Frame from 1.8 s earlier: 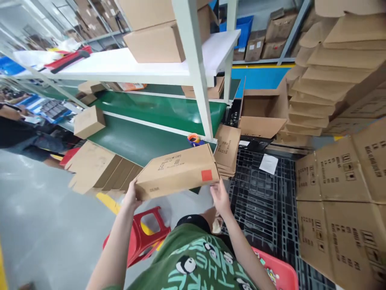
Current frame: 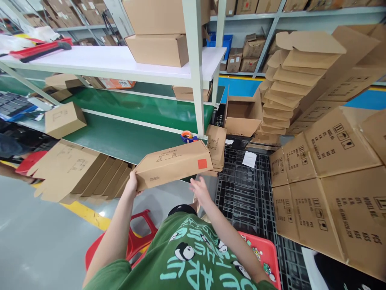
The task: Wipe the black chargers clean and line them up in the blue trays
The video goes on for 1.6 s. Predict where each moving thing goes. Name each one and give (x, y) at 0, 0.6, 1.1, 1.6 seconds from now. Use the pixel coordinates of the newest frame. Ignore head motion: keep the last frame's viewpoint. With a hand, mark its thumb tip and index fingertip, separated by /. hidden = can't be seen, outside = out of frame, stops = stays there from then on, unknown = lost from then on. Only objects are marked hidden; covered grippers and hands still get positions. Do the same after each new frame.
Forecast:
closed cardboard box with red sticker: (173, 165) (180, 171) (186, 176) (218, 181)

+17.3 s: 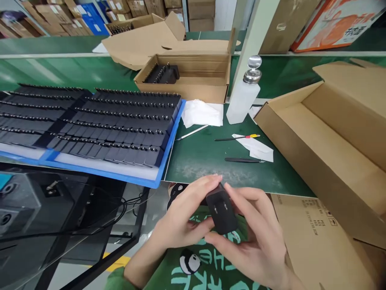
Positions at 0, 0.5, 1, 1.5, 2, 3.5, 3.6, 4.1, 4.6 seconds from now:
single black charger: (221, 210) (221, 214) (214, 213) (217, 207) (218, 201) (208, 137) stops
row of black chargers: (134, 155) (134, 155) (134, 155) (134, 155) (134, 155) (129, 155) (129, 155) (122, 161) (129, 178)
left hand: (218, 216)/(220, 182) (212, 219)/(217, 177) (201, 212)/(203, 187) (202, 207)/(197, 178) (208, 204)/(202, 171) (128, 164)/(121, 145) (129, 166)/(122, 146) (123, 166)/(122, 150) (145, 181)/(142, 165)
right hand: (210, 228)/(227, 186) (200, 230)/(221, 184) (189, 223)/(209, 179) (191, 213)/(211, 174) (196, 203)/(213, 168) (127, 161)/(137, 146) (127, 162)/(136, 146) (113, 169)/(135, 152) (117, 198)/(147, 163)

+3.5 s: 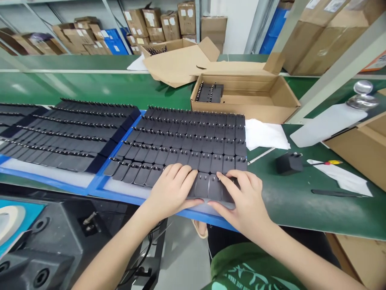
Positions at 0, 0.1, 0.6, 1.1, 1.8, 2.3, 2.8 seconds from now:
row of black chargers: (208, 186) (208, 187) (205, 195) (310, 248) (362, 218) (338, 214) (338, 214)
left hand: (205, 198)/(196, 172) (205, 199)/(196, 174) (204, 202)/(197, 179) (303, 245)/(300, 221) (349, 240)/(330, 185) (332, 233)/(303, 182) (332, 231)/(307, 184)
right hand: (213, 196)/(219, 175) (213, 197)/(218, 176) (204, 210)/(219, 183) outside/(336, 225) outside (363, 236)/(360, 196) (360, 232)/(355, 193)

